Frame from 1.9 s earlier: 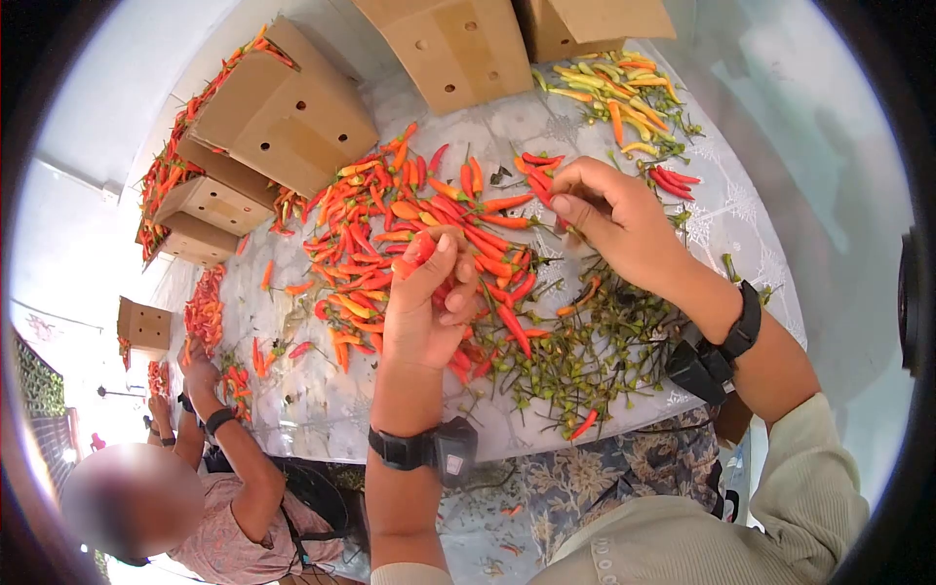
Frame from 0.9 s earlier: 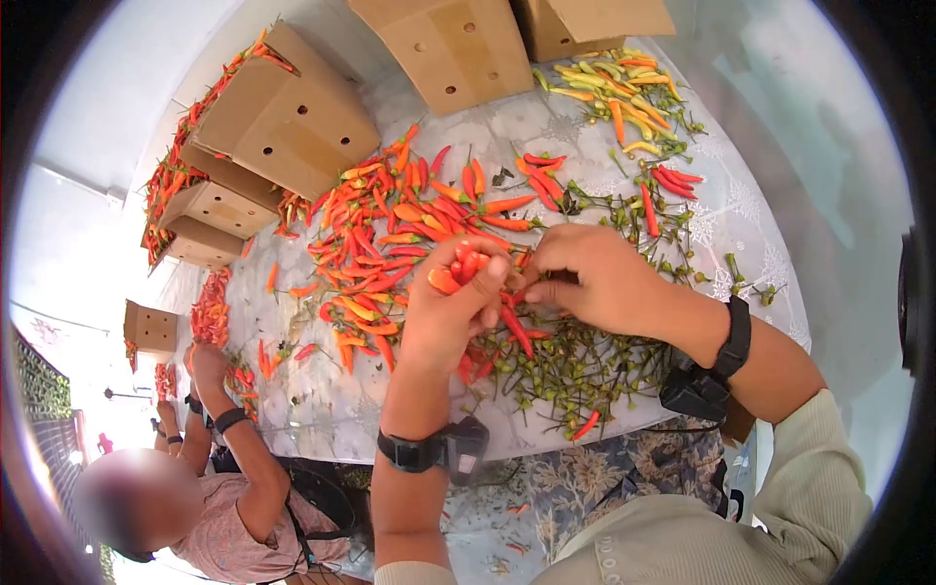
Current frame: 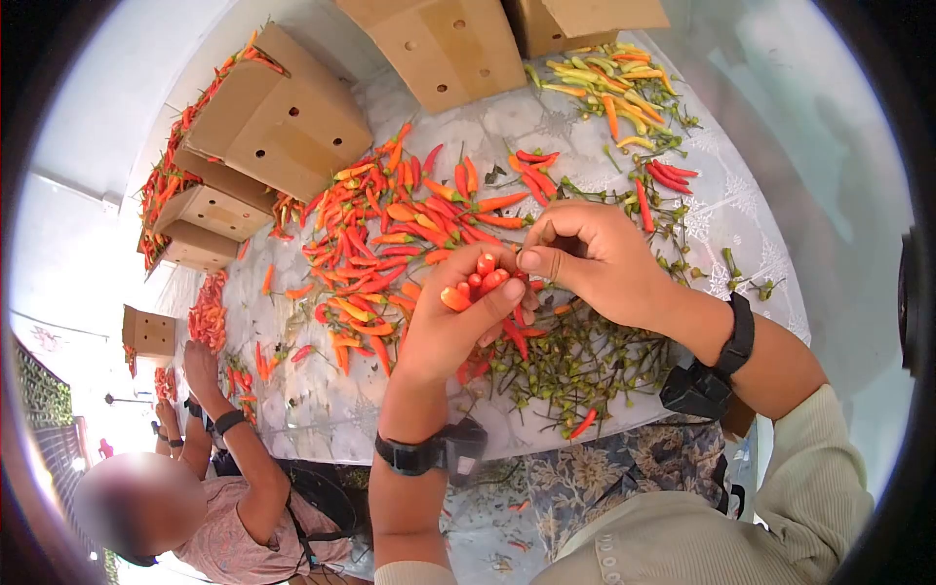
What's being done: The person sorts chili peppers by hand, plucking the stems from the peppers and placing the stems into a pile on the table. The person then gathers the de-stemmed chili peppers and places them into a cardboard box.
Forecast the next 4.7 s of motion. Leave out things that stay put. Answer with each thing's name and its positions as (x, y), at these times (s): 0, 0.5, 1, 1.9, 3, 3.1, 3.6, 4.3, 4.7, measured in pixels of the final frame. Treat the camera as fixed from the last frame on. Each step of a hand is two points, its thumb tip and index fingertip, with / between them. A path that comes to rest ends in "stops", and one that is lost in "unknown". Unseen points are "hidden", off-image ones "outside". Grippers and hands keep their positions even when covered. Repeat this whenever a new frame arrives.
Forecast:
bunch of red and orange chili peppers: (475, 284) (439, 267) (436, 262) (452, 272) (452, 277) (445, 272) (445, 264) (454, 262) (450, 255)
orange-red chili pepper: (540, 178) (540, 178) (533, 187) (511, 269) (482, 270) (463, 260) (460, 215) (461, 215) (447, 208)
left hand: (518, 279)/(521, 268) (462, 253)/(473, 240) (463, 261)/(457, 243) (486, 265)/(487, 257) (461, 259)/(482, 254) (438, 248)/(464, 237) (401, 237)/(451, 206) (402, 231)/(463, 201) (402, 237)/(446, 192)
right hand: (521, 261)/(534, 266) (547, 216)/(561, 238) (555, 235)/(545, 211) (528, 273)/(523, 256) (553, 206)/(557, 215) (561, 198)/(567, 201) (563, 238)/(553, 223) (572, 191)/(557, 174) (570, 236)/(540, 221)

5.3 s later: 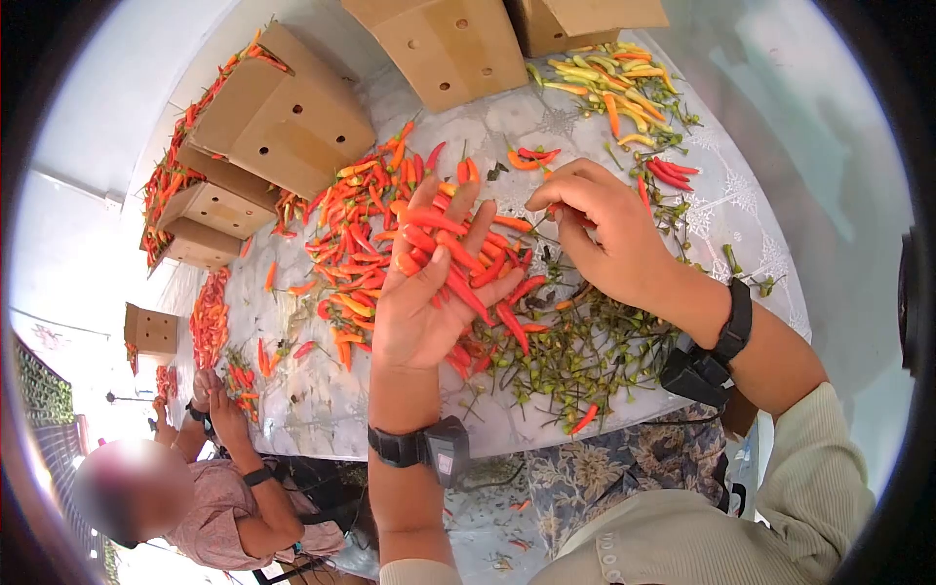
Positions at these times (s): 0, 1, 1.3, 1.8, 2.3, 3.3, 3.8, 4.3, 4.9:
bunch of red and orange chili peppers: (446, 254) (442, 258) (440, 260) (444, 257) (488, 276) (434, 264) (467, 273) (404, 250) (398, 255)
slim red chili pepper: hidden hidden (544, 233) (553, 242) (541, 260) hidden hidden hidden hidden
pair of orange-red chili peppers: hidden hidden hidden hidden (508, 256) (563, 196) (515, 261) hidden hidden
left hand: (447, 250)/(434, 183) (355, 228)/(442, 182) (352, 229)/(436, 180) (356, 229)/(440, 182) (445, 236)/(503, 202) (413, 237)/(433, 184) (492, 250)/(493, 205) (421, 225)/(432, 228) (411, 230)/(424, 247)
right hand: (567, 221)/(545, 206) (563, 207)/(555, 178) (557, 211)/(552, 183) (551, 216)/(549, 196) (525, 279)/(521, 232) (551, 210)/(557, 190) (521, 267)/(519, 242) (532, 264)/(517, 236) (534, 288)/(518, 277)

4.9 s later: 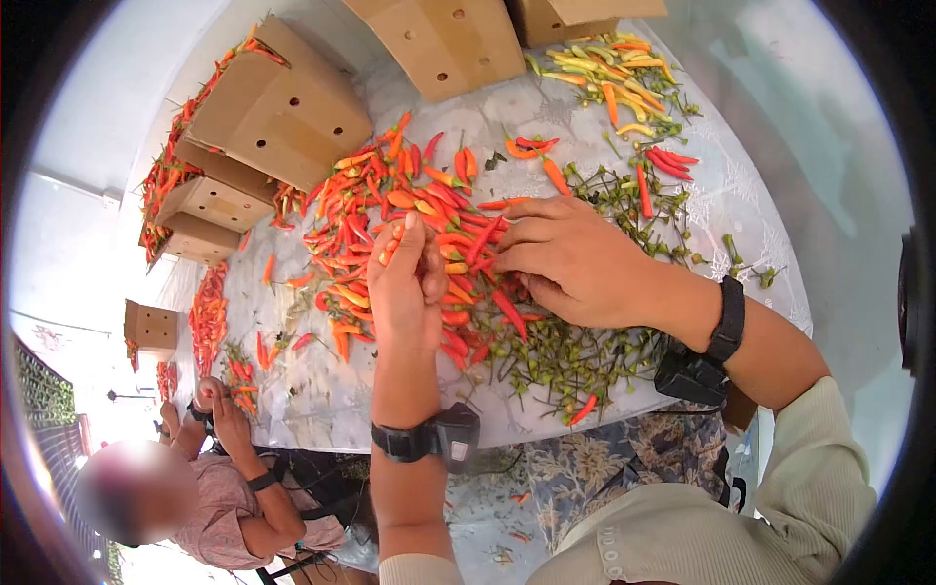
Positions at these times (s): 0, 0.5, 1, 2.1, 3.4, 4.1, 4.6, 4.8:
bunch of red and orange chili peppers: (393, 244) (396, 245) (411, 244) (420, 248) (419, 254) (402, 244) (386, 248) (375, 246)
small orange chili pepper: hidden hidden hidden (445, 233) (545, 169) (819, 349) hidden hidden
left hand: (407, 219)/(420, 237) (413, 220)/(424, 235) (436, 227)/(444, 227) (450, 231)/(449, 215) (459, 242)/(455, 232) (428, 229)/(427, 222) (404, 222)/(412, 223) (389, 221)/(397, 220)
right hand: (531, 277)/(515, 266) (531, 271)/(508, 253) (547, 258)/(533, 240) (530, 259)/(534, 229) (581, 177)/(588, 165) (827, 346)/(828, 347) (774, 204)/(775, 172) (538, 253)/(552, 234)

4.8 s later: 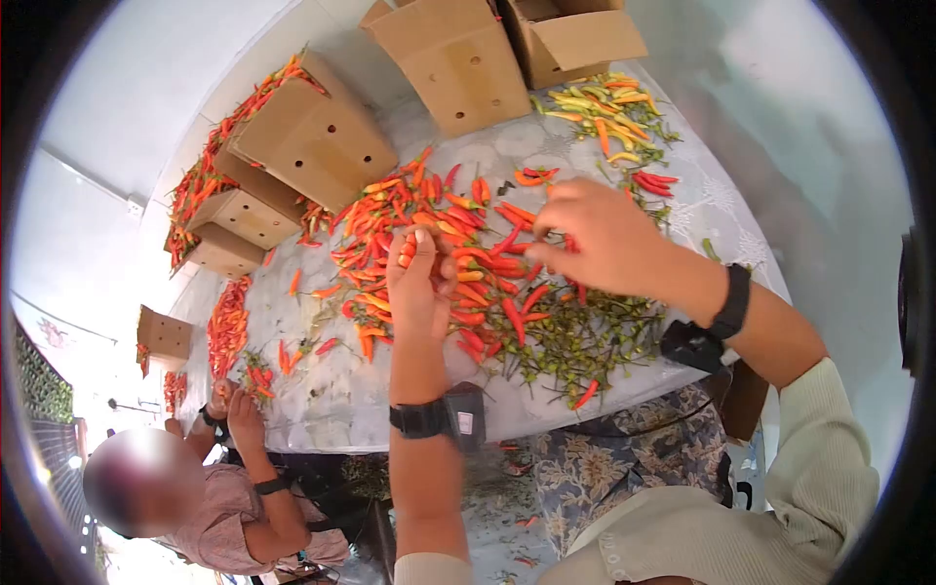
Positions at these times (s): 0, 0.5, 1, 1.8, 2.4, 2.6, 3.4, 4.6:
bunch of red and orange chili peppers: (408, 250) (417, 246) (480, 259) (429, 248) (484, 254) stops
orange chili pepper: hidden hidden hidden (524, 246) (513, 254) (513, 251) (511, 266) hidden
left hand: (420, 230)/(427, 230) (430, 224)/(441, 219) (508, 252)/(508, 246) (448, 232)/(453, 230) (506, 243)/(507, 241) (507, 253)/(506, 248) (502, 262)/(507, 253) (505, 249)/(498, 248)
right hand: (542, 253)/(553, 238) (534, 241)/(536, 228) (522, 248)/(528, 238) (556, 246)/(553, 232) (519, 231)/(532, 225) (515, 243)/(529, 234) (510, 233)/(509, 253) (519, 244)/(531, 240)

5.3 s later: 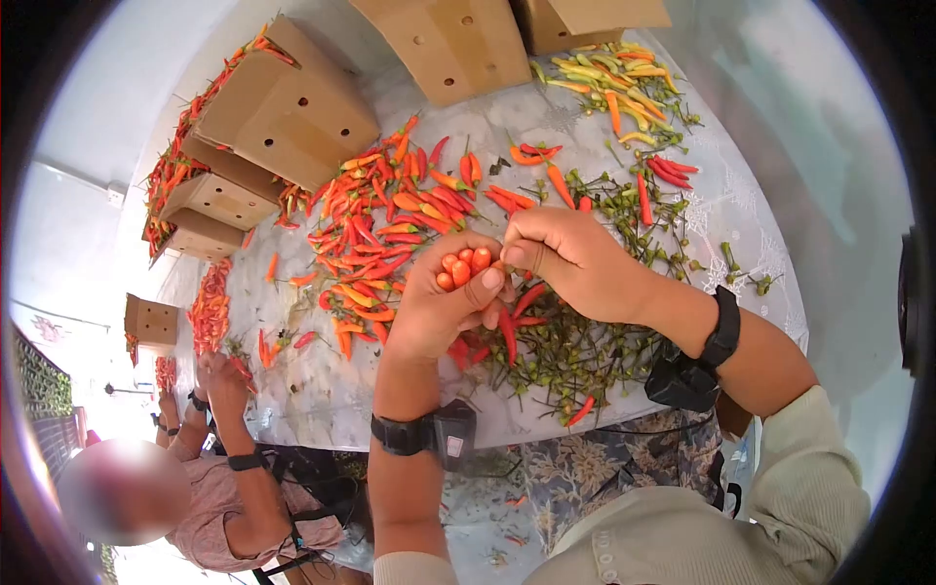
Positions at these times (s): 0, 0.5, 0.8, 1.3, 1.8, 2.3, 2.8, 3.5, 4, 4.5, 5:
bunch of red and orange chili peppers: (462, 268) (462, 267) (458, 259) (470, 278) (446, 268) (410, 244) (448, 257) (456, 276) (455, 279) (378, 247) (434, 252)
left hand: (497, 267)/(497, 254) (496, 268)/(498, 262) (482, 248)/(484, 252) (504, 285)/(501, 281) (474, 270)/(476, 256) (428, 228)/(434, 228) (481, 254)/(480, 252) (501, 284)/(495, 266) (481, 291)/(483, 271) (396, 227)/(395, 224) (459, 238)/(458, 230)
right hand: (505, 255)/(520, 262) (504, 255)/(520, 263) (509, 264)/(511, 243) (513, 285)/(522, 273) (508, 233)/(514, 242) (518, 312)/(502, 302) (523, 266)/(524, 248) (511, 273)/(517, 262) (509, 247)/(512, 266) (505, 301)/(494, 278) (512, 260)/(518, 249)

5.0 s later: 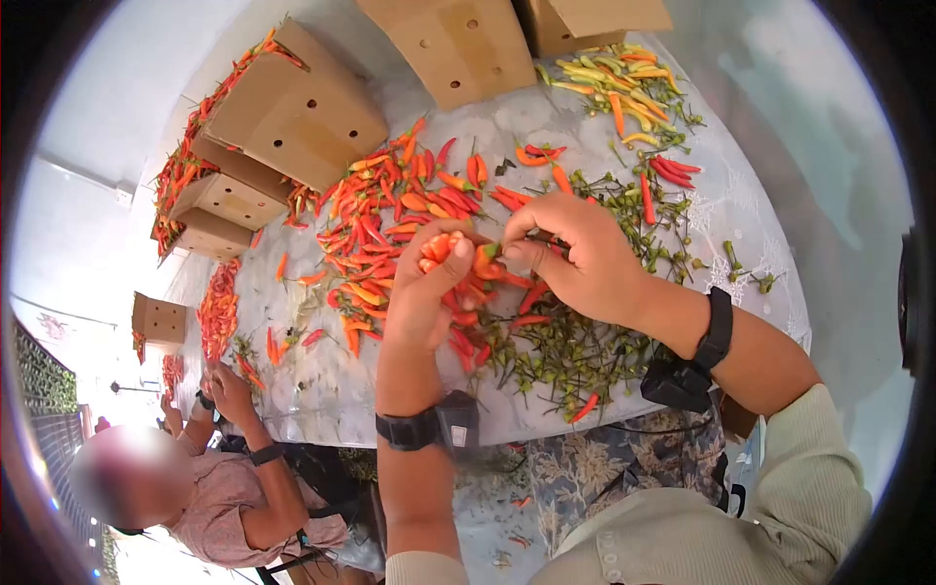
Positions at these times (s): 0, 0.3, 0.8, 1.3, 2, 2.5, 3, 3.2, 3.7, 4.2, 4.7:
bunch of red and orange chili peppers: (440, 250) (459, 260) (464, 269) (468, 277) (391, 251) (391, 256) (399, 253) (444, 256) (452, 259) (448, 266) (362, 261)
orange chili pepper with green cap: (483, 260) (489, 257) (499, 268) (503, 280) hidden hidden hidden hidden hidden hidden hidden
yellow-orange chili pepper: hidden hidden hidden hidden hidden hidden (469, 275) (481, 293) (486, 268) (491, 271) (375, 266)
left hand: (465, 236)/(464, 229) (498, 261)/(485, 240) (509, 282)/(498, 254) (507, 298)/(496, 266) (383, 237)/(389, 216) (389, 234)/(391, 232) (409, 240)/(407, 227) (473, 257)/(464, 240) (499, 270)/(473, 247) (492, 280)/(476, 252) (357, 257)/(370, 231)
right hand: (516, 258)/(522, 247) (513, 250)/(516, 234) (513, 259)/(517, 256) (509, 259)/(512, 268) (488, 317)/(490, 295) (476, 183)/(478, 180) (507, 253)/(510, 243) (502, 267)/(513, 253) (497, 252)/(516, 245) (490, 245)/(511, 264) (501, 214)/(516, 227)

